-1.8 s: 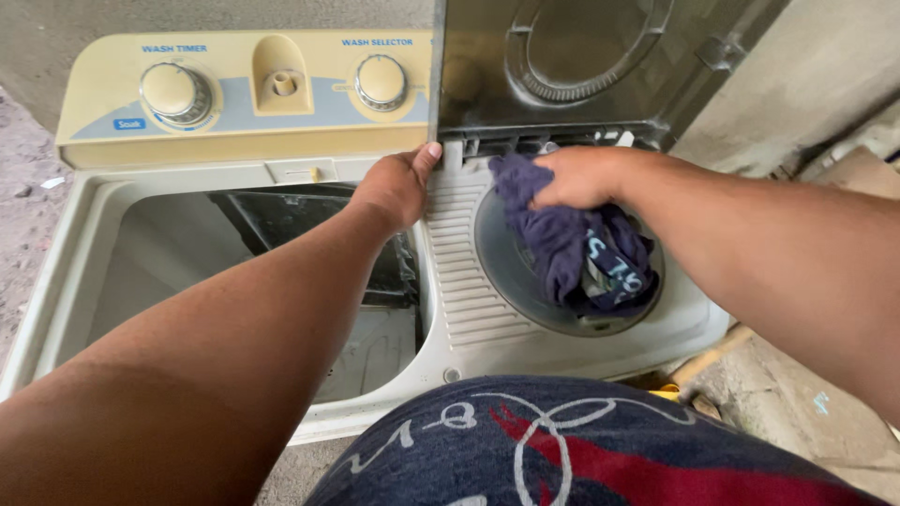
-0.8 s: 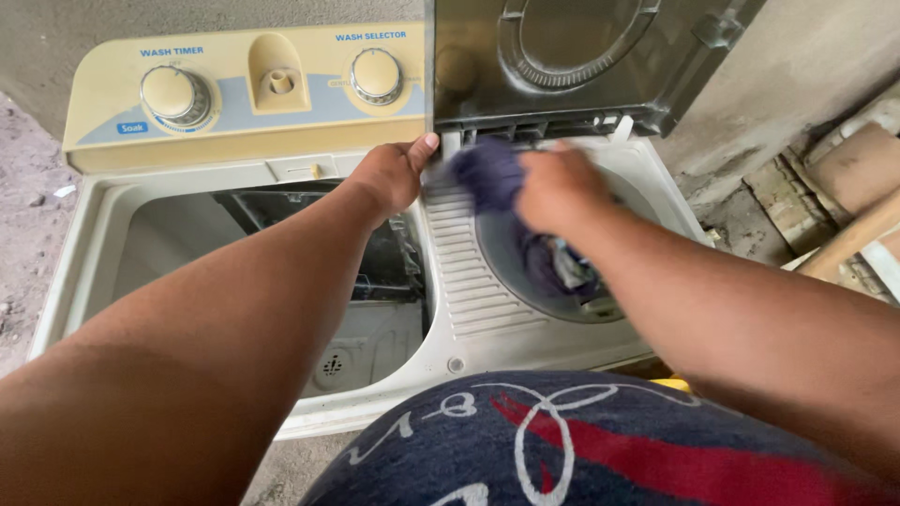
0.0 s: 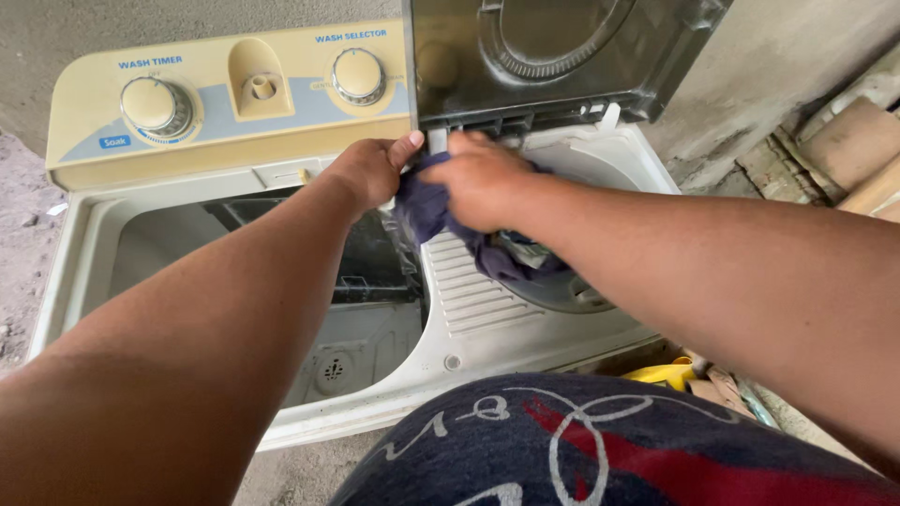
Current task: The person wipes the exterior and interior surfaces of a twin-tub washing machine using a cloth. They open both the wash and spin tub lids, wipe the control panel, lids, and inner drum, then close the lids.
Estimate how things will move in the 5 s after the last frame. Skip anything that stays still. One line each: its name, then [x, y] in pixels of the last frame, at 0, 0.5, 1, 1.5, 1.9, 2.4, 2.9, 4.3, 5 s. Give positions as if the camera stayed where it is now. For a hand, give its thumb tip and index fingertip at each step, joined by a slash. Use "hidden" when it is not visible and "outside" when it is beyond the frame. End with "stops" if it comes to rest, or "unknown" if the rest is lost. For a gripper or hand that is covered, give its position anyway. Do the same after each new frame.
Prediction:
navy purple printed cloth: [464, 222] [616, 200] [656, 246] [626, 305] [575, 284] [458, 298] [645, 205] [531, 176] [411, 337]
dark tinted rectangular lid: [555, 49] [555, 49] [555, 49] [555, 49] [555, 49] [555, 49] [555, 49] [555, 49] [532, 77]
left hand: [420, 130]/[409, 161] [425, 128]/[417, 147] [427, 128]/[420, 145] [429, 125]/[424, 132] [434, 126]/[426, 134] [439, 127]/[431, 137] [434, 125]/[426, 136] [432, 126]/[421, 147] [427, 108]/[403, 84]
right hand: [457, 201]/[422, 186] [611, 169]/[618, 134] [656, 214]/[681, 210] [623, 284]/[632, 287] [603, 221]/[611, 192] [502, 304]/[468, 262] [627, 214]/[672, 154] [514, 189]/[521, 147] [445, 361]/[404, 314]

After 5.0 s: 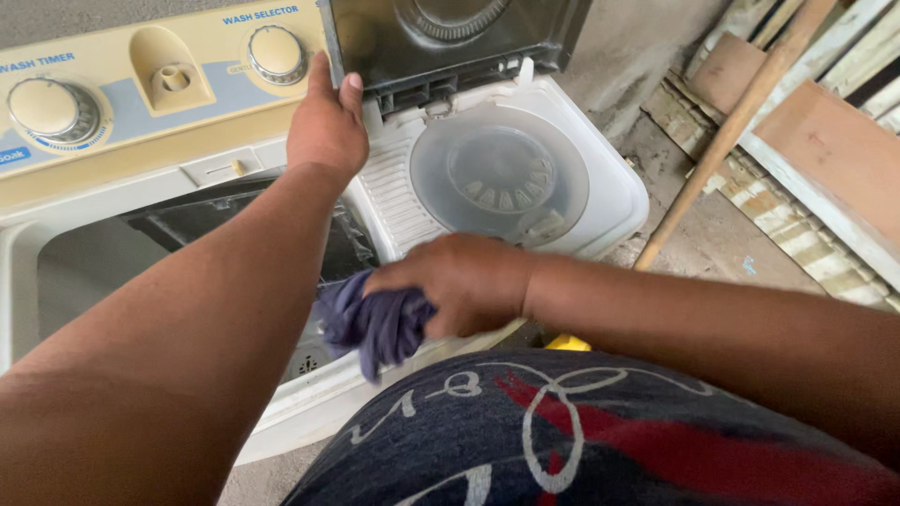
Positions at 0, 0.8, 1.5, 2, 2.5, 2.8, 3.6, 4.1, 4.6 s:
navy purple printed cloth: [377, 318] [509, 227] [778, 151] [649, 174] [535, 63] [480, 44] [492, 46] [444, 148] [513, 165]
round translucent inner lid: [499, 176] [499, 176] [518, 180] [519, 154] [475, 1] stops
dark tinted rectangular lid: [453, 31] [459, 46] outside stops
left hand: [351, 82]/[321, 60] [353, 57]/[328, 89] [563, 234]/[540, 208] [568, 171]/[547, 153] [380, 84]/[264, 43] [371, 70]/[318, 87] [358, 51]/[310, 81] [364, 53]/[317, 80] [373, 54]/[320, 77]
right hand: [416, 335]/[365, 296] [517, 221]/[506, 195] [827, 94]/[837, 85] [685, 132]/[670, 131] [553, 22]/[555, 1] [471, 5]/[540, 5] [515, 67]/[519, 1] [422, 139]/[425, 121] [534, 146]/[520, 103]

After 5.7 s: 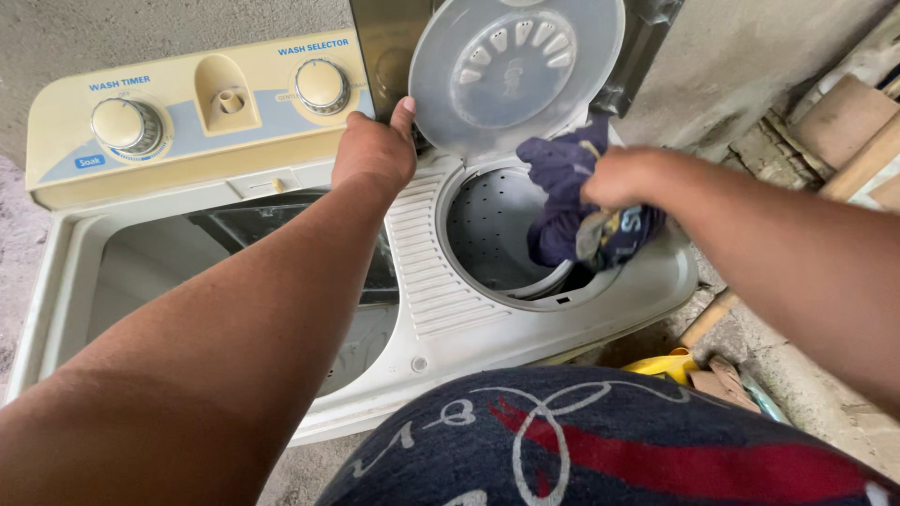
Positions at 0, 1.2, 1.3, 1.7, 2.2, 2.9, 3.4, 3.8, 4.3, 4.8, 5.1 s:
navy purple printed cloth: [588, 201] [589, 199] [590, 204] [591, 255] [574, 258] [437, 315] [411, 326] [396, 275] [445, 283] [431, 292] [430, 293]
round translucent inner lid: [515, 67] [515, 67] [515, 67] [515, 67] [515, 67] [515, 67] [515, 67] [515, 67] [515, 67] [536, 99] [519, 65]
dark tinted rectangular lid: [509, 49] [509, 49] [509, 49] [509, 49] [509, 49] [509, 49] [509, 49] [509, 49] [509, 49] [540, 73] [522, 51]
left hand: [410, 100]/[363, 127] [399, 94]/[358, 125] [400, 95]/[360, 126] [408, 100]/[362, 132] [404, 114]/[354, 134] [392, 251]/[398, 279] [477, 340]/[444, 271] [372, 224]/[369, 218] [443, 231]/[386, 216] [429, 236]/[367, 244] [423, 259]/[394, 237]
right hand: [587, 200]/[607, 191] [591, 162]/[613, 160] [594, 175]/[620, 174] [622, 263]/[657, 292] [629, 237]/[645, 212] [456, 345]/[472, 319] [484, 326]/[473, 271] [528, 280]/[540, 283] [520, 284]/[539, 292] [529, 146]/[599, 67] [511, 121]/[553, 32]

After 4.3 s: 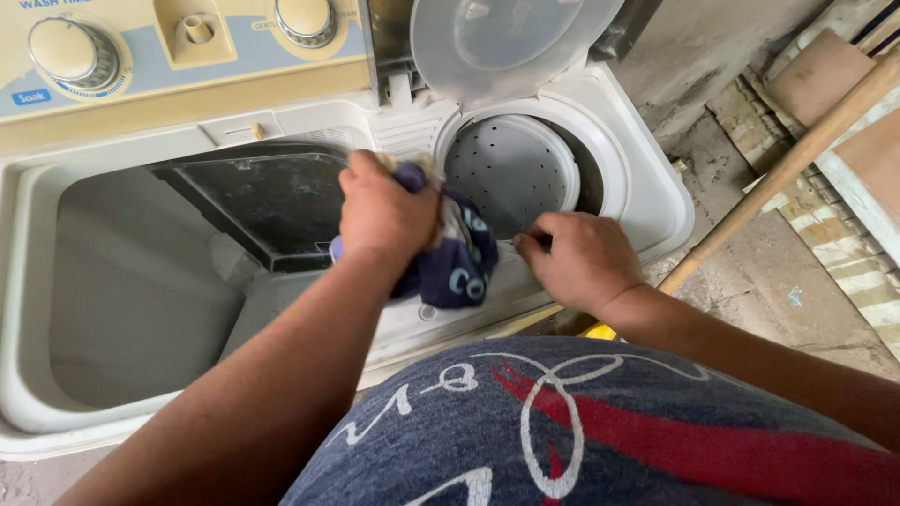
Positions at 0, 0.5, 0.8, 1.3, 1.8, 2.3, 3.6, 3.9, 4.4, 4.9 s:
navy purple printed cloth: [436, 242] [422, 252] [421, 253] [414, 221] [367, 215] [388, 200] [401, 140] [353, 197] [385, 165] [437, 243]
round translucent inner lid: [513, 25] [542, 36] outside outside outside outside outside outside outside [506, 14]
dark tinted rectangular lid: [506, 21] outside outside outside stops
left hand: [435, 186]/[373, 169] [420, 192]/[352, 200] [414, 217]/[382, 192] [426, 168]/[374, 147] [415, 212]/[359, 181] [410, 223]/[394, 196] [433, 148]/[411, 120] [374, 139]/[353, 154] [470, 166]/[448, 104] [427, 267]/[420, 222]
right hand: [515, 244]/[534, 252] [531, 92]/outside [510, 63]/outside [514, 91]/outside [510, 95]/outside [515, 91]/outside [513, 84]/outside [509, 88]/outside [510, 91]/outside [512, 88]/[537, 2]

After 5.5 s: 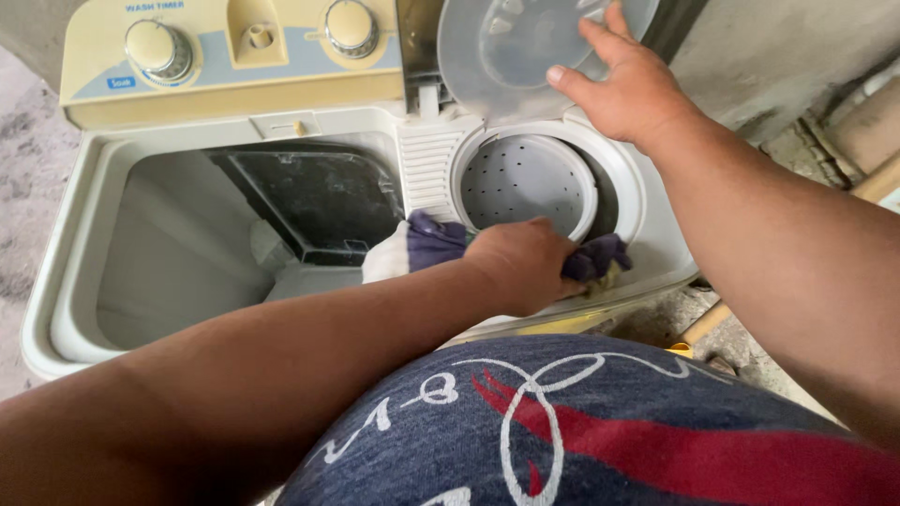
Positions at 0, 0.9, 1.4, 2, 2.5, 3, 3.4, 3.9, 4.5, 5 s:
navy purple printed cloth: [478, 256] [452, 264] [487, 269] [573, 252] [604, 232] [604, 200] [610, 178] [613, 201] [608, 186] [608, 193]
round translucent inner lid: [546, 35] [530, 13] stops
left hand: [580, 297]/[568, 267] [425, 99]/[402, 58] [397, 86]/[393, 79] [481, 290]/[478, 264] [451, 172]/[400, 129] [453, 166]/[393, 101] [458, 168]/[411, 93] [446, 141]/[442, 61] [453, 152]/[432, 63] [453, 150]/[430, 59]
right hand: [555, 78]/[587, 20] [473, 300]/[461, 222] [538, 249]/[531, 247] [599, 257]/[623, 238] [714, 170]/[736, 163] [601, 158]/[620, 122] [587, 148]/[624, 94] [608, 169]/[636, 156] [585, 159]/[617, 100] [618, 129]/[647, 134]

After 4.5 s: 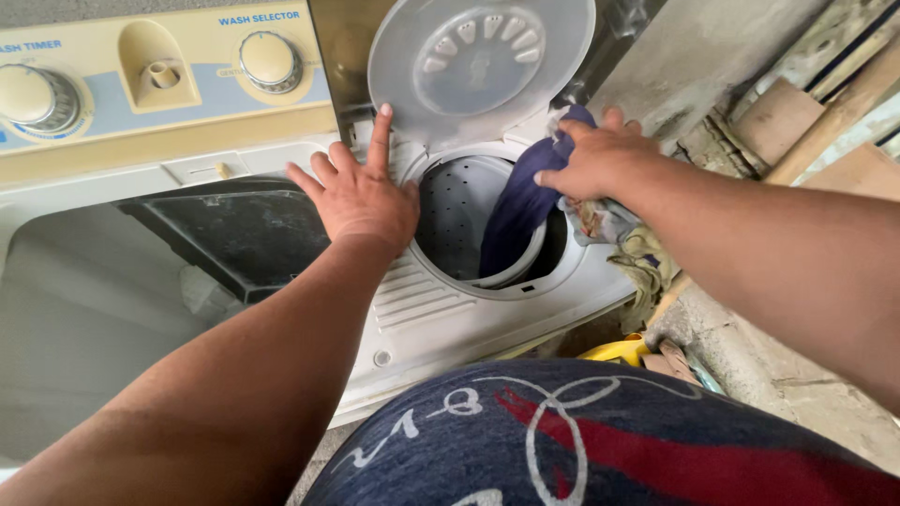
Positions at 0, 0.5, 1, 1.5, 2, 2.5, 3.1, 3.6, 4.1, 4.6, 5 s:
navy purple printed cloth: [565, 204] [565, 209] [603, 244] [490, 280] [489, 206] [497, 274] [462, 212] [478, 267] [457, 213] [469, 264] [471, 278]
right hand: [541, 181]/[562, 123] [567, 149]/[593, 150] [618, 190]/[619, 171] [483, 311]/[481, 275] [512, 183]/[520, 161] [510, 253]/[506, 252] [456, 232]/[456, 228] [480, 263]/[479, 253] [469, 223]/[466, 202] [467, 263]/[461, 248] [464, 258]/[455, 244]

